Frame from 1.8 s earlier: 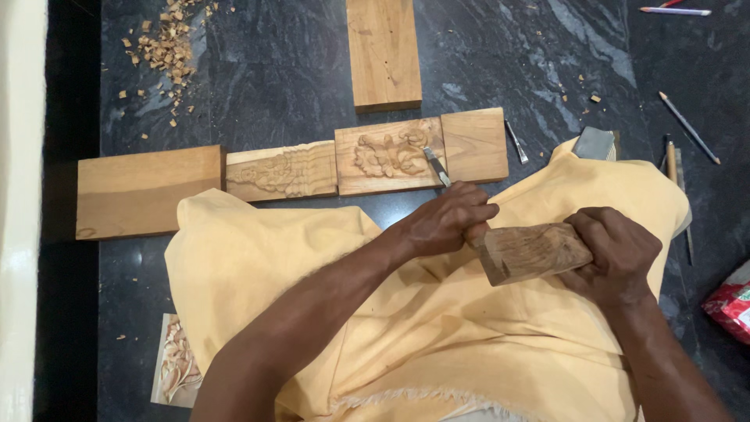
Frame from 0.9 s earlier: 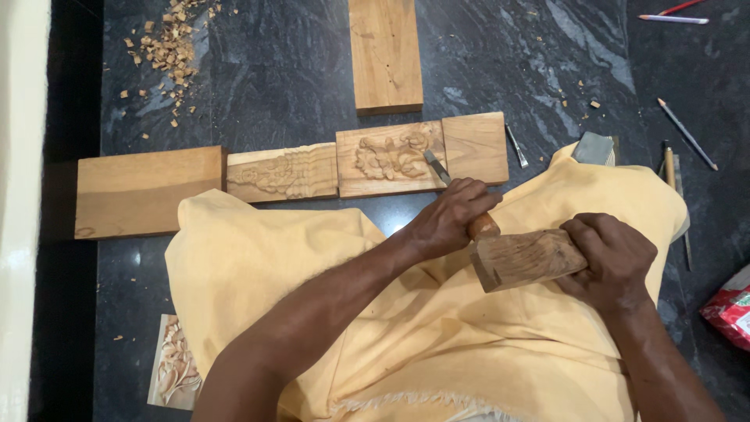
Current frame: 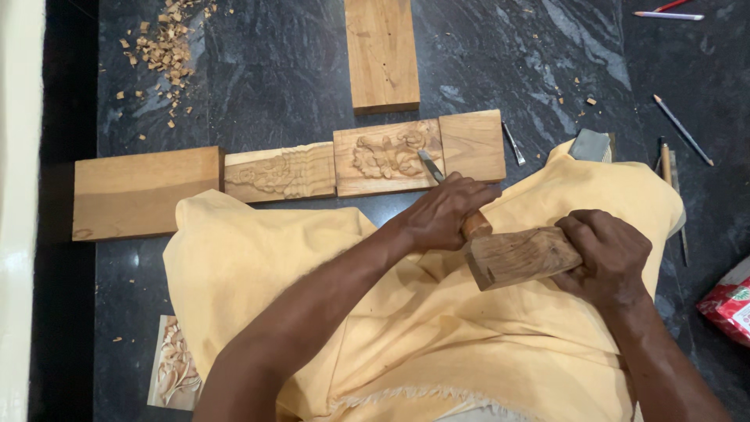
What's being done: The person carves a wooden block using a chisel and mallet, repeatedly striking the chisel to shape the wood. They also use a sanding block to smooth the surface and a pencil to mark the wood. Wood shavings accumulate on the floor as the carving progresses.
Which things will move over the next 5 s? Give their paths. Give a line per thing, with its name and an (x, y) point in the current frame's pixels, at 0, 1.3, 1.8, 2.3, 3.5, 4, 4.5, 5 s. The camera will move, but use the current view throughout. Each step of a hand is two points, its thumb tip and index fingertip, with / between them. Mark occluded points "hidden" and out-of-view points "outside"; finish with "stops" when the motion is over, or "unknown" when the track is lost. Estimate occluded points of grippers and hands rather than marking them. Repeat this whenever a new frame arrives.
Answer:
wooden block mallet: (531, 256) (592, 235) (593, 237) (546, 226) (567, 221) (561, 223) (566, 223) (624, 156)
wide chisel with thick brown handle: (452, 195) (471, 184) (471, 183) (469, 182) (479, 178) (476, 170) (479, 170) (468, 204)
left hand: (473, 236)/(498, 197) (496, 209)/(509, 193) (496, 209)/(511, 190) (495, 209)/(508, 194) (505, 206)/(525, 192) (497, 188)/(528, 158) (498, 188)/(531, 163) (512, 213)/(533, 183)
right hand: (543, 256)/(560, 223) (557, 271)/(624, 237) (560, 273)/(623, 238) (527, 267)/(587, 233) (539, 257)/(595, 225) (539, 257)/(591, 223) (541, 255)/(592, 222) (594, 193)/(655, 164)

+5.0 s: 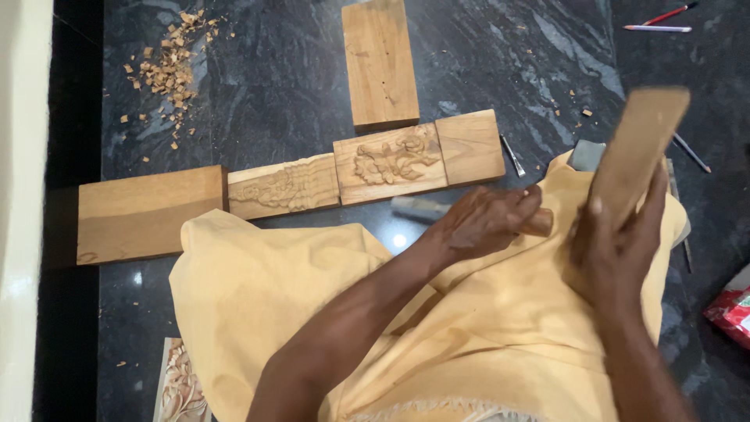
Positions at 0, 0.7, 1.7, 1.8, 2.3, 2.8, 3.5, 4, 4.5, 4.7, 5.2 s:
wooden block mallet: (627, 164) (551, 100) (536, 120) (536, 120) (536, 120) (536, 120) (540, 123) (562, 140) (557, 142) (551, 139) (550, 125)
wide chisel with thick brown handle: (472, 216) (401, 226) (392, 216) (397, 220) (407, 225) stops
thin chisel with slim tan handle: (671, 179) (671, 179) (677, 196) (677, 193) (645, 146) (455, 102) (436, 111) (441, 116) stops
left hand: (516, 222)/(535, 192) (438, 234)/(445, 239) (410, 216)/(404, 221) (421, 206)/(417, 200) (498, 182)/(512, 159) (441, 132)/(444, 130) (438, 134)/(438, 136) (438, 139)/(441, 130) stops
right hand: (597, 200)/(656, 170) (537, 132)/(555, 123) (667, 206)/(677, 203) (669, 207)/(677, 205) (667, 157)/(667, 156) (475, 108)/(481, 80) (523, 152)/(559, 125) (570, 141)/(549, 136) (559, 153)/(540, 142) (549, 152)/(540, 147) (523, 153)/(542, 133)

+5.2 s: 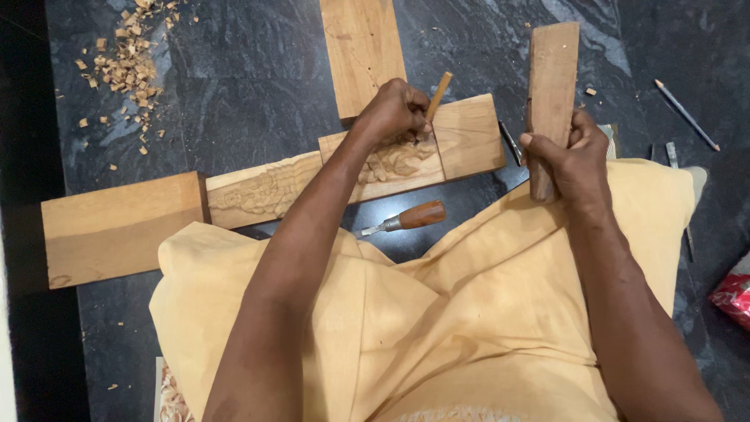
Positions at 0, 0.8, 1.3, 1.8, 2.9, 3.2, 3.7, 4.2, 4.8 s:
wooden block mallet: (551, 105) (511, 80) (509, 80) (483, 82) (543, 67) (538, 69) (529, 71) (495, 71) (502, 60)
thin chisel with slim tan handle: (435, 104) (443, 113) (441, 112) (435, 113) (418, 106) (418, 107) (418, 106) (429, 111) (431, 111)
right hand: (523, 137)/(542, 114) (501, 132)/(544, 56) (502, 129)/(537, 57) (501, 135)/(501, 68) (524, 118)/(576, 47) (519, 120)/(569, 48) (515, 121)/(559, 51) (502, 110)/(525, 49) (505, 113)/(520, 45)

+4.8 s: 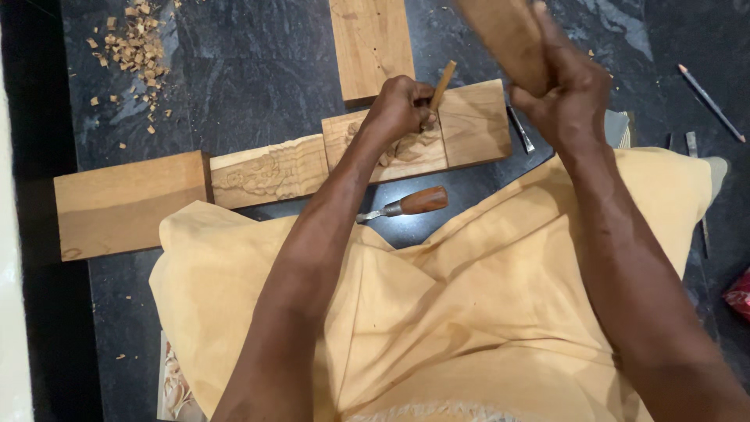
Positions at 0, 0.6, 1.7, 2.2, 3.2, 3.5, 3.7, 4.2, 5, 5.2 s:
wooden block mallet: (511, 38) (480, 55) (508, 52) (503, 52) (496, 59) (493, 60) (486, 65) (477, 73) (501, 42) (483, 58)
thin chisel with slim tan handle: (438, 94) (432, 97) (422, 95) (413, 92) (415, 99) (421, 103) (423, 107) (426, 104) (430, 94) (431, 92)
left hand: (431, 113)/(439, 98) (428, 115)/(433, 106) (423, 114)/(426, 101) (420, 108)/(420, 101) (421, 113)/(424, 106) (422, 117)/(428, 105) (418, 120)/(425, 106) (421, 115)/(430, 105) (423, 112)/(430, 100) (423, 112)/(431, 97)
right hand: (514, 95)/(530, 21) (503, 103)/(511, 30) (512, 100)/(537, 27) (508, 105)/(536, 31) (504, 109)/(526, 37) (504, 111)/(526, 37) (497, 113)/(515, 44) (500, 118)/(493, 57) (512, 88)/(537, 19) (510, 107)/(502, 41)

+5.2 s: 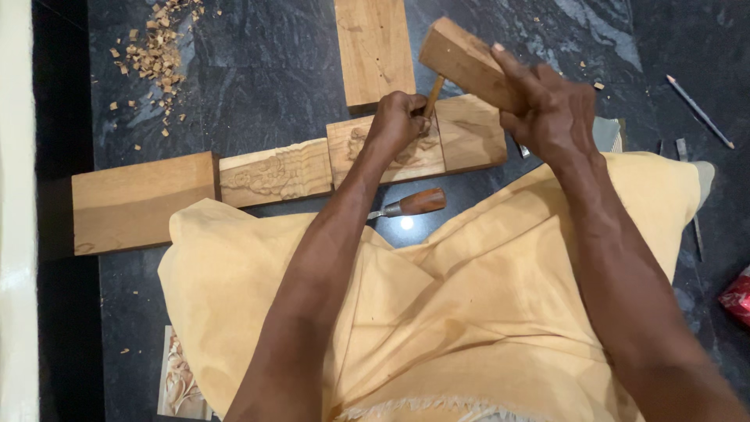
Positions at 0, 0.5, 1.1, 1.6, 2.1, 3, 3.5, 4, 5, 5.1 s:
wooden block mallet: (479, 69) (464, 80) (525, 53) (511, 62) (473, 78) (489, 59) (474, 84) (462, 87) (477, 98) (479, 98)
thin chisel with slim tan handle: (431, 102) (423, 113) (406, 103) (411, 103) (421, 108) (421, 103) (362, 116) (384, 116) (365, 112) (369, 114)
left hand: (424, 120)/(431, 107) (419, 124)/(426, 111) (416, 117)/(417, 110) (419, 120)/(419, 115) (421, 122)/(425, 115) (418, 116)/(424, 106) (373, 129)/(377, 126) (395, 125)/(391, 119) (383, 114)/(380, 109) (385, 117)/(383, 113)
right hand: (505, 115)/(496, 53) (495, 121)/(476, 66) (528, 97)/(560, 30) (517, 106)/(542, 38) (499, 121)/(492, 59) (504, 103)/(522, 38) (479, 122)/(496, 86) (466, 129)/(484, 91) (475, 133)/(500, 105) (476, 134)/(503, 109)

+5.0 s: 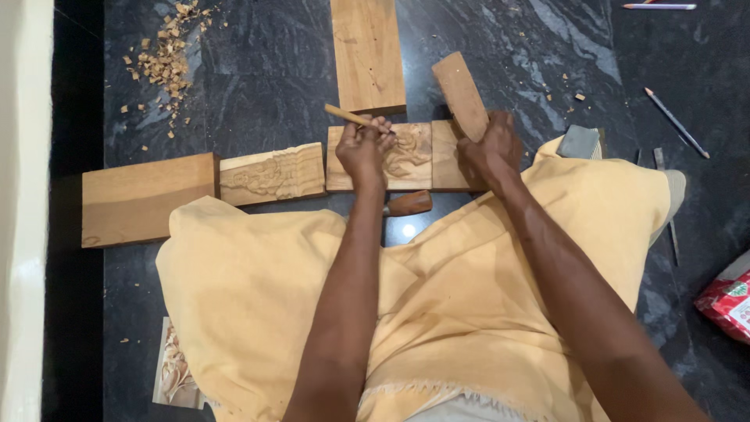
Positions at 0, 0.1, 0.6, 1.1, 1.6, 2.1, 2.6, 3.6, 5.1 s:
wooden block mallet: (466, 108) (469, 108) (467, 106) (483, 67) (413, 67) (423, 84) (505, 66) (405, 94) (414, 96)
thin chisel with slim tan handle: (360, 120) (363, 122) (377, 135) (391, 129) (401, 128) (415, 139) (377, 130) (402, 131) (402, 134)
left hand: (377, 122)/(374, 117) (379, 125)/(377, 121) (396, 142)/(391, 137) (403, 141)/(398, 131) (409, 142)/(405, 135) (424, 143)/(418, 138) (397, 136)/(390, 135) (408, 144)/(406, 131) (411, 146)/(404, 138)
right hand: (464, 141)/(488, 115) (465, 143)/(491, 118) (464, 142)/(488, 119) (477, 114)/(502, 61) (450, 100)/(429, 38) (463, 112)/(442, 62) (499, 113)/(531, 54) (448, 112)/(411, 68) (458, 122)/(429, 73)

